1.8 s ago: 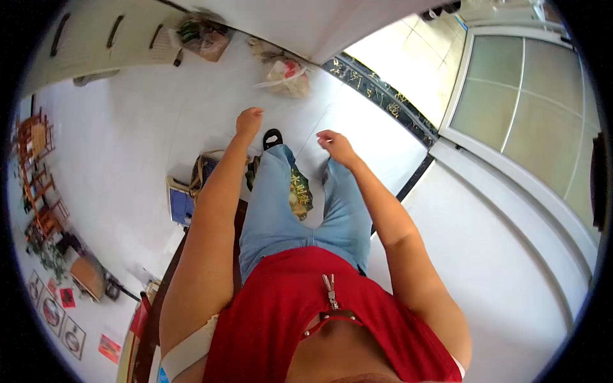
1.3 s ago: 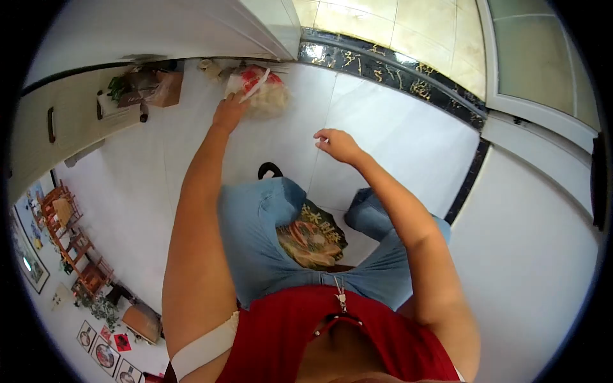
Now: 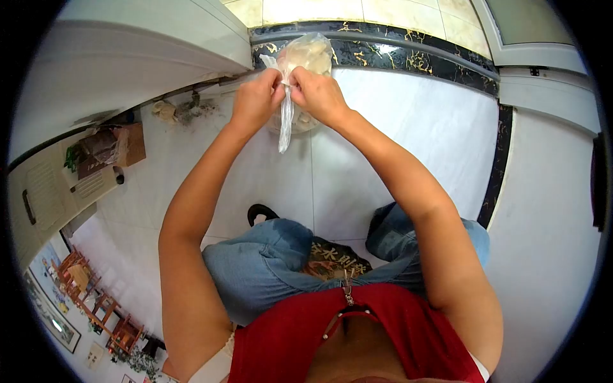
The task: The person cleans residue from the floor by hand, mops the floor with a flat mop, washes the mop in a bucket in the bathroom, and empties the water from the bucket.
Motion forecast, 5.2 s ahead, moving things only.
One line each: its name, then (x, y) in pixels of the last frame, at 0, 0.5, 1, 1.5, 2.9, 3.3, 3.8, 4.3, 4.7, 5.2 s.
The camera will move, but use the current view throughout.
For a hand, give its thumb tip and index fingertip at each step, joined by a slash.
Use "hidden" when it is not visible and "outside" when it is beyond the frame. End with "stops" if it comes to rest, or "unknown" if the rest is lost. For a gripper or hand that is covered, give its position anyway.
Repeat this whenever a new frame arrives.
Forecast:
translucent plastic trash bag with red print: (302, 77) (303, 76) (303, 74) (299, 93) (285, 115) (289, 106) (289, 101) (305, 99) (305, 100) (298, 102)
left hand: (280, 88)/(276, 79) (277, 79)/(277, 84) (276, 90)/(276, 89) (265, 91)/(264, 99) (277, 102)/(258, 84) (256, 101)/(246, 92) (236, 94)/(236, 94) (248, 116)/(252, 115) (269, 128)/(263, 126) (274, 137)/(281, 125)
right hand: (292, 88)/(298, 82) (291, 88)/(298, 83) (290, 99)/(295, 91) (286, 114)/(290, 108) (304, 97)/(304, 86) (326, 77)/(320, 65) (327, 55)/(324, 56) (358, 44)/(349, 45) (353, 45)/(362, 32) (302, 115)/(298, 107)

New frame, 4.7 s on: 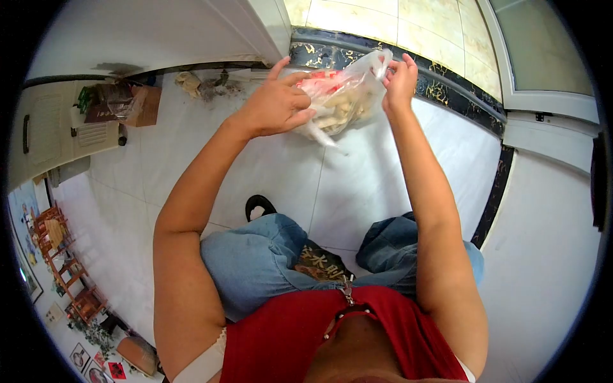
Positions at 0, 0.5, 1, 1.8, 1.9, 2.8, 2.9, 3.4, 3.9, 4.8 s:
translucent plastic trash bag with red print: (340, 99) (334, 99) (329, 95) (322, 93) (324, 92) (334, 91) (340, 90) (342, 90) (337, 94) (337, 94)
long white strip with thin stick: (254, 80) (254, 80) (255, 78) (256, 76) (257, 76) (231, 43) (285, 41) (352, 89) (339, 92) (339, 92)
left hand: (305, 113)/(299, 110) (302, 126)/(311, 116) (278, 123)/(275, 77) (242, 80)/(244, 73) (240, 81)/(240, 78) (255, 84)/(266, 67) (297, 78)/(308, 68) (332, 93)/(334, 88) (236, 91)/(239, 79) (191, 92)/(190, 88)
right hand: (391, 62)/(399, 53) (334, 111)/(332, 104) (381, 100)/(370, 51) (333, 83)/(334, 85) (329, 90)/(333, 90) (359, 137)/(347, 119) (360, 137)/(348, 122) (363, 134)/(357, 129) (324, 140)/(316, 132) (248, 162)/(249, 156)

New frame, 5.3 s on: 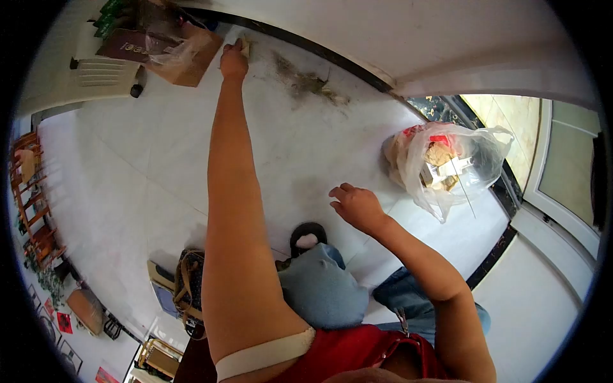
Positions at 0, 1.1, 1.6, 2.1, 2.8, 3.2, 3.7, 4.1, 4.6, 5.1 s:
crumpled beige tissue with debris: (242, 47) (335, 114) (481, 166) (471, 175) (462, 178) hidden hidden hidden hidden hidden
beige paper tissue: hidden hidden hidden hidden (500, 172) (485, 186) (507, 180) (334, 172) (293, 188) (260, 184)
left hand: (238, 56)/(239, 40) (327, 124)/(334, 104) (474, 176)/(481, 156) (461, 167)/(470, 161) (444, 186)/(447, 178) (466, 182)/(469, 176) (465, 205)/(477, 179) (324, 176)/(326, 159) (296, 200)/(294, 197) (257, 189)/(254, 181)
right hand: (335, 204)/(336, 196) (334, 122)/(340, 102) (482, 180)/(494, 163) (489, 181)/(493, 176) (504, 183)/(505, 183) (507, 201)/(510, 196) (514, 195)/(515, 192) (355, 189)/(360, 187) (306, 204)/(302, 196) (336, 195)/(330, 183)

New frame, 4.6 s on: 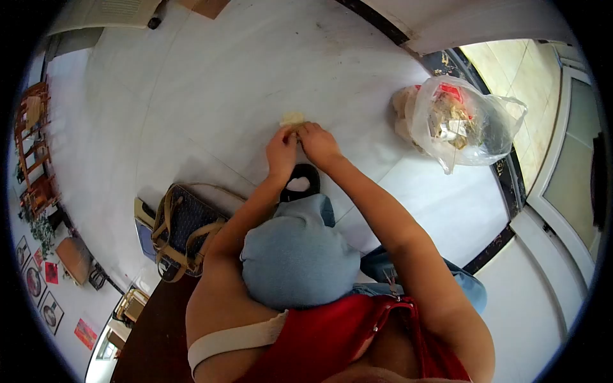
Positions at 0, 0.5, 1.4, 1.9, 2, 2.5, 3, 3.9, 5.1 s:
beige paper tissue: (293, 123) (260, 114) (232, 6) (328, 40) (318, 33) (326, 4) (324, 14) (346, 52) (363, 79)
left hand: (293, 135)/(292, 132) (255, 118)/(254, 110) (232, 14)/(227, 13) (318, 53)/(324, 39) (310, 45)/(315, 31) (320, 17)/(327, 4) (312, 24)/(324, 13) (344, 68)/(351, 46) (361, 78)/(362, 74)
right hand: (303, 140)/(300, 132) (336, 136)/(332, 122) (335, 134)/(332, 122) (333, 135)/(331, 123) (334, 136)/(331, 123) (331, 136)/(330, 124) (332, 136)/(332, 126) (335, 134)/(334, 127) (366, 87)/(372, 75)

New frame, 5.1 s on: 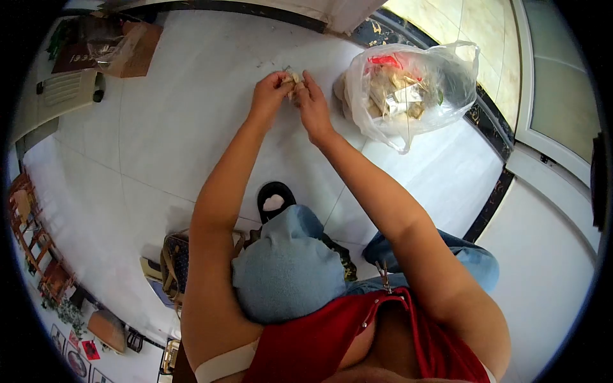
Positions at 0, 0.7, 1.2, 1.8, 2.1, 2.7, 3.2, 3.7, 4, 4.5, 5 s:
beige paper tissue: (294, 82) (312, 60) (276, 71) (292, 32) (263, 29) (266, 98) (329, 55) (266, 103) (278, 70) (253, 95) (278, 116)
left hand: (291, 82)/(292, 78) (237, 87)/(237, 81) (232, 90)/(232, 85) (224, 95)/(206, 84) stops
right hand: (299, 89)/(302, 75) (317, 64)/(317, 57) (274, 78)/(279, 68) (291, 31)/(294, 28) (260, 34)/(261, 29) (272, 103)/(266, 96) (334, 60)/(333, 56) (268, 112)/(267, 101) (281, 74)/(279, 69) (255, 107)/(251, 98) (287, 123)/(279, 119)

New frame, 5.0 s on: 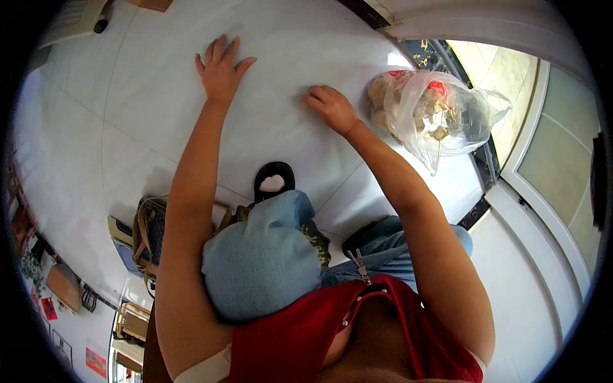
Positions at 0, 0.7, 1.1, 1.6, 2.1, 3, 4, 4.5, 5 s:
translucent plastic trash bag with red print: (433, 114) (433, 114) (433, 114) (433, 114) (433, 114) (438, 116) (444, 111) (453, 102) (457, 96)
beige paper tissue: (307, 97) (305, 93) (310, 13) (272, 29) (302, 114) hidden hidden hidden hidden
left hand: (253, 60)/(236, 41) (254, 59)/(237, 39) (253, 59)/(237, 39) (253, 60)/(236, 40) (249, 62)/(237, 43) (428, 160)/(449, 146) (529, 166)/(526, 149) (551, 117)/(538, 102) (545, 140)/(536, 121)
right hand: (315, 106)/(308, 100) (308, 100)/(309, 92) (313, 16)/(310, 10) (277, 31)/(274, 27) (307, 116)/(302, 112) (489, 145)/(488, 136) (485, 102)/(483, 99) (539, 112)/(528, 97) (544, 108)/(534, 91)

